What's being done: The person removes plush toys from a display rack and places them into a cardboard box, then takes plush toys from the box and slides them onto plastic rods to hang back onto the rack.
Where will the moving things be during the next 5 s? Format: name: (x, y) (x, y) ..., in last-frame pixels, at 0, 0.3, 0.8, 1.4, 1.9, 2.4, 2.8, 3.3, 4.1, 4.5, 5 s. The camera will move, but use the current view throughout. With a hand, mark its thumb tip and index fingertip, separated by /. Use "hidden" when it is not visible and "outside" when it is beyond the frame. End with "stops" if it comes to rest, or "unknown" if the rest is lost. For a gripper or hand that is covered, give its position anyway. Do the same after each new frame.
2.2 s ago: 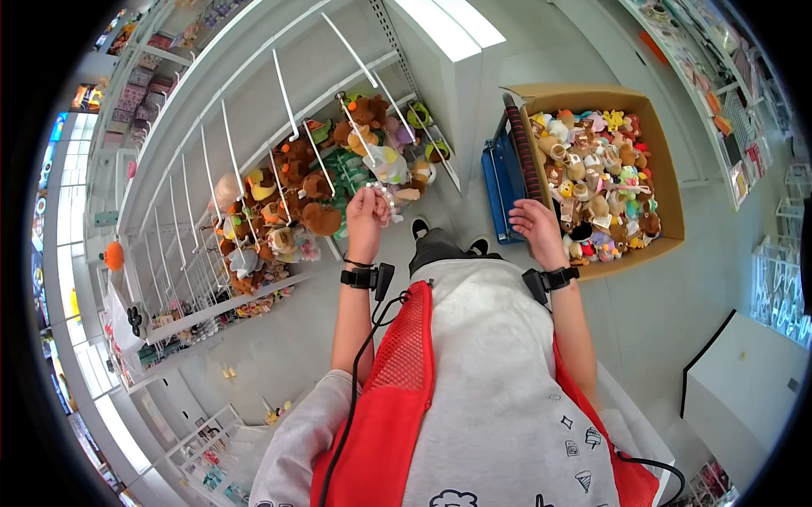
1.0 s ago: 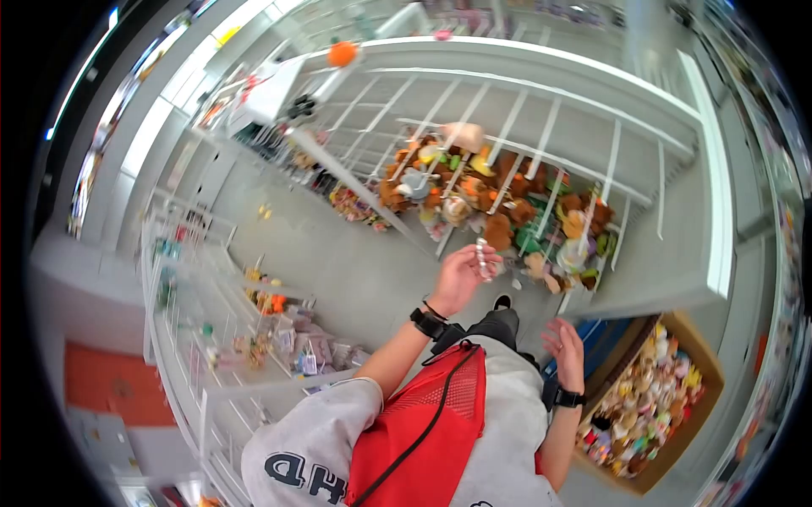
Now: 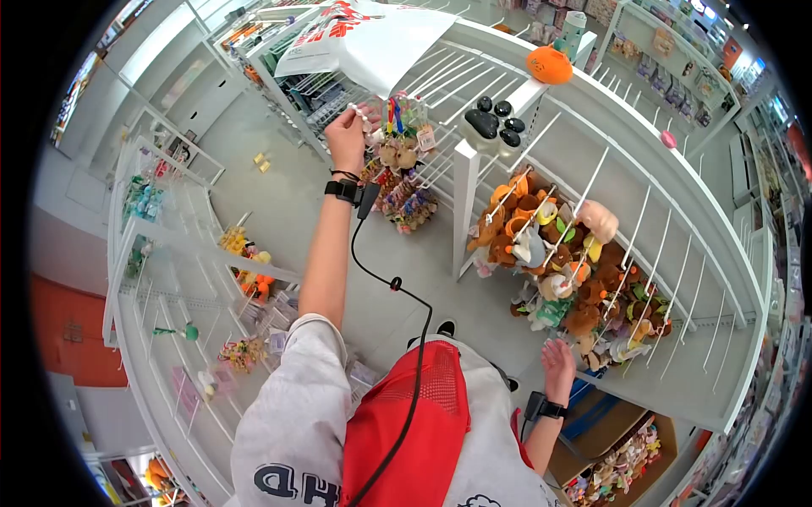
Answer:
pink beaded keychain: (365, 120) (354, 163) (304, 257) (374, 160) (374, 165) (361, 116) (391, 138) (423, 155) hidden hidden hidden
white and yellow plush keychain: (624, 345) hidden hidden hidden hidden hidden hidden hidden (635, 343) (616, 367) (609, 354)
left hand: (363, 107)/(368, 102) (350, 140)/(355, 134) (303, 248)/(310, 239) (390, 160)/(386, 152) (389, 166)/(386, 162) (370, 117)/(368, 111) (396, 99)/(386, 101) (427, 212)/(424, 210) (649, 365)/(651, 353) (651, 372)/(645, 375) (653, 363)/(647, 370)
right hand: (564, 344)/(557, 338) (540, 331)/(534, 327) (471, 287)/(464, 286) (511, 318)/(505, 315) (508, 320)/(502, 317) (505, 319)/(500, 315) (517, 329)/(511, 325) (540, 357)/(534, 352) (594, 459)/(592, 452) (615, 448)/(613, 442) (649, 385)/(647, 382)

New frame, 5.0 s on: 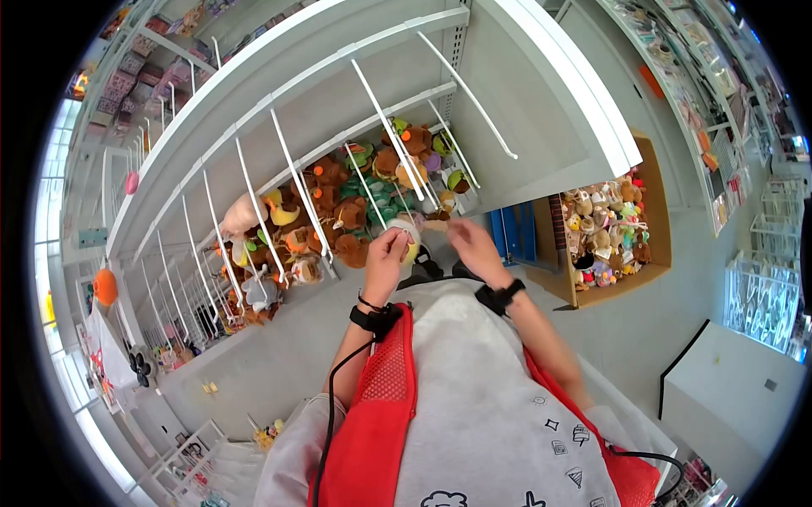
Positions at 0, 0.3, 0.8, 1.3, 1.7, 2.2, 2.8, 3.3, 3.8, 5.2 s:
white and yellow plush keychain: (405, 237) (386, 272) (384, 255) (347, 295) (350, 284) (385, 291) (514, 352) (560, 422) (537, 436) (547, 416)
capybara plush in green outfit: (359, 157) (359, 157) (359, 157) (357, 156) (391, 209) (472, 225) (571, 251) (571, 251) (571, 251) hidden
left hand: (403, 230)/(410, 240) (372, 239)/(383, 245) (367, 272)/(377, 273) (336, 295)/(346, 297) (339, 274)/(348, 279) (378, 285)/(384, 291) (531, 361)/(527, 363) (592, 434)/(590, 433) (555, 365)/(551, 363) (397, 165)/(395, 160)
right hand: (450, 229)/(450, 221) (420, 203)/(426, 197) (378, 194)/(380, 179) (333, 148)/(347, 144) (380, 230)/(392, 227) (528, 258)/(533, 264) (510, 372)/(523, 350) (572, 429)/(568, 424) (556, 448)/(553, 441) (549, 333)/(544, 325)

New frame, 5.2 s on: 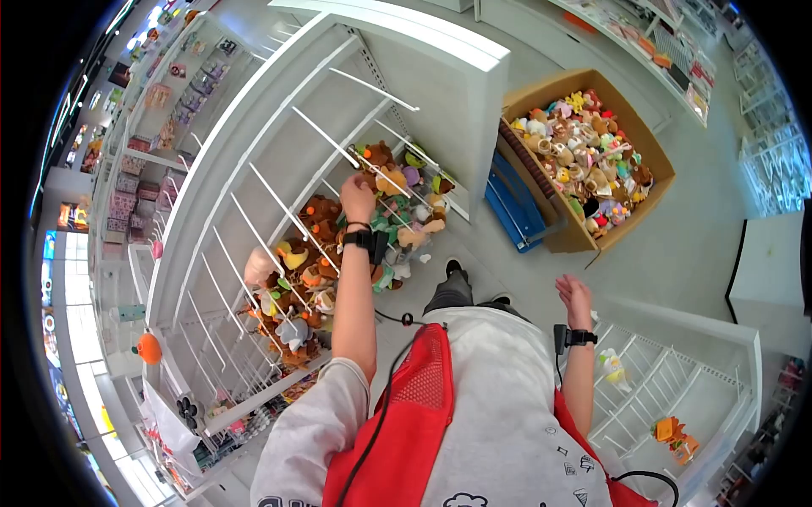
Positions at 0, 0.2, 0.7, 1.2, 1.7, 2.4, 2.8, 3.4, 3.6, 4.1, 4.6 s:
small light orange plush keychain: (391, 180) (391, 180) (495, 162) (595, 154) hidden hidden hidden hidden hidden hidden hidden
white display hook rod: (383, 175) (383, 175) (383, 175) (383, 175) (378, 175) (395, 180) (477, 210) (555, 152) (569, 137) (555, 127) (551, 138)
brown capybara plush with orange: (377, 155) (377, 155) (377, 155) (377, 155) (378, 158) (410, 177) (497, 199) (570, 148) (589, 150) (633, 173) (633, 173)
capybara plush with yellow-green hood: (365, 183) (365, 183) (365, 183) hidden hidden (379, 197) (475, 240) (545, 197) (560, 181) (548, 142) (546, 155)
lime green hooded plush: hidden hidden hidden hidden hidden (384, 206) (444, 244) (478, 195) (495, 180) (490, 178) (490, 173)
left hand: (363, 176)/(361, 173) (373, 167)/(371, 166) (425, 215)/(427, 214) (381, 162)/(392, 168) (378, 172)/(387, 174) (335, 164)/(331, 154) (449, 184)/(435, 184) (553, 130)/(551, 135) (558, 118)/(554, 122) (546, 118)/(542, 120) (550, 124)/(544, 126)
right hand: (570, 275)/(563, 271) (530, 235)/(523, 233) (420, 219)/(417, 210) (585, 145)/(602, 136) (389, 175)/(392, 188) (427, 183)/(441, 197) (530, 205)/(542, 221) (599, 161)/(603, 139) (618, 142)/(613, 132) (605, 129)/(602, 109) (597, 137)/(592, 120)

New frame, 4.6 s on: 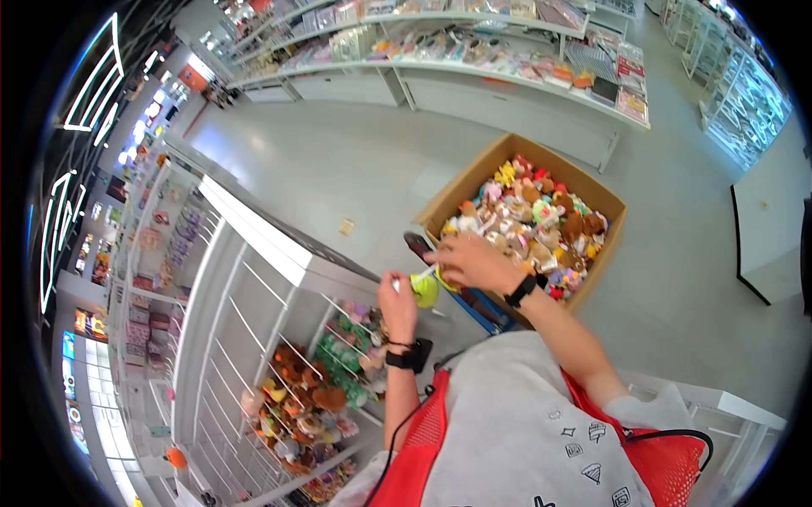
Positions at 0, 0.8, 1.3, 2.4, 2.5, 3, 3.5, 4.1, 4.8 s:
white display hook rod: (424, 274) (452, 253) (465, 240) (383, 370) (362, 358) (305, 318) (308, 327) (308, 327) hidden
capybara plush with yellow-green hood: (450, 273) (493, 234) hidden (491, 223) stops
lime green hooded plush: (424, 290) (427, 296) (468, 261) (559, 264) stops
white display hook rod: hidden hidden hidden hidden (287, 394) (273, 387) (266, 388) (294, 446) (371, 390)
bunch of brown capybara plushes: (306, 378) (306, 378) (306, 378) (306, 378) (306, 378) (309, 377) (312, 377) (338, 440) (421, 349)
left hand: (402, 274)/(402, 275) (413, 271)/(411, 271) (431, 253)/(430, 255) (347, 382)/(350, 383) (326, 405)/(334, 405) (289, 396)/(297, 393) (281, 390)/(291, 390) (309, 473)/(318, 478) (341, 394)/(349, 387)
right hand: (447, 271)/(437, 257) (498, 214)/(498, 210) (499, 228)/(498, 199) (412, 359)/(419, 356) (393, 360)/(397, 358) (322, 336)/(320, 329) (309, 347)/(310, 330) (298, 414)/(296, 408) (431, 365)/(427, 368)

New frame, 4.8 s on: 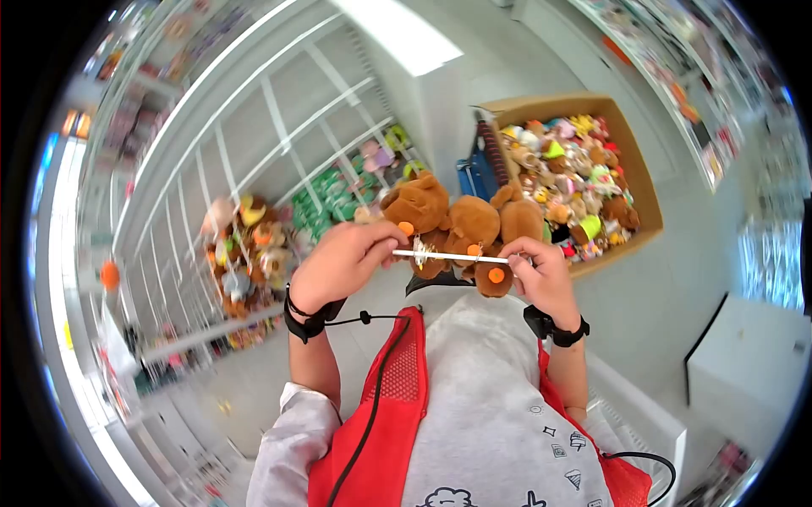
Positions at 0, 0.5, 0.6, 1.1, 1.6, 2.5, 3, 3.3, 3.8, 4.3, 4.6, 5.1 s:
white display hook rod: (452, 256) (630, 257) (638, 267) (651, 321) (647, 302) (640, 265) (640, 264) (640, 267) (642, 264) (642, 263) (645, 275) (649, 253)
bunch of brown capybara plushes: (467, 231) (568, 263) (583, 277) (584, 293) (585, 289) (567, 260) (566, 258) (556, 247) (566, 263) (559, 254) (566, 256) (549, 267)
left hand: (390, 244)/(401, 239) (612, 169)/(620, 161) (635, 164)/(647, 160) (656, 284)/(662, 290) (660, 269)/(672, 277) (623, 194)/(634, 203) (628, 202)/(629, 198) (621, 217)/(626, 222) (637, 265)/(649, 267) (637, 270)/(648, 272) (636, 235)/(643, 243) (612, 297)/(624, 303)
right hand: (511, 257)/(503, 258) (624, 322)/(617, 316) (621, 328)/(616, 323) (626, 349)/(622, 342) (625, 329)/(620, 323) (617, 304)/(611, 301) (616, 297)/(609, 294) (618, 297)/(611, 293) (620, 297)/(612, 293) (624, 297)/(617, 291) (629, 306)/(626, 301) (626, 302)/(625, 298)

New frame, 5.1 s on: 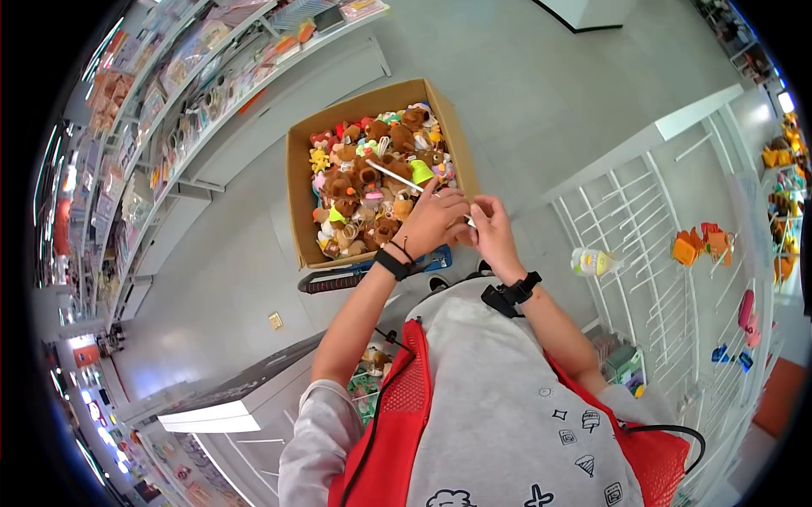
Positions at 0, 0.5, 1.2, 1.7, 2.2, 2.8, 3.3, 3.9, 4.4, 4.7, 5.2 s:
white display hook rod: (409, 184) (439, 210) (415, 384) (361, 474) hidden hidden hidden hidden hidden hidden hidden
bunch of brown capybara plushes: (452, 231) (377, 174) stops
pale pink plush toy: hidden hidden (368, 506) (368, 506) (368, 506) outside (323, 465) (329, 468) stops
white hook with assorted plush toys: hidden hidden (390, 476) (390, 476) (390, 476) (390, 476) (390, 476) (390, 476) (387, 478) (382, 481) (410, 482)
left hand: (463, 222)/(471, 207) (358, 193)/(356, 172) (427, 415)/(431, 416) (380, 472)/(385, 466) (371, 470)/(378, 463) outside (330, 481)/(315, 485) outside outside outside outside
right hand: (471, 203)/(469, 199) (481, 216)/(481, 214) (418, 332)/(416, 320) (404, 394)/(404, 384) (406, 445)/(404, 433) (412, 452)/(407, 442) (414, 461)/(409, 452) (413, 483)/(415, 475) (392, 500)/(406, 499) (388, 504)/(403, 501) (409, 503)/(419, 493)

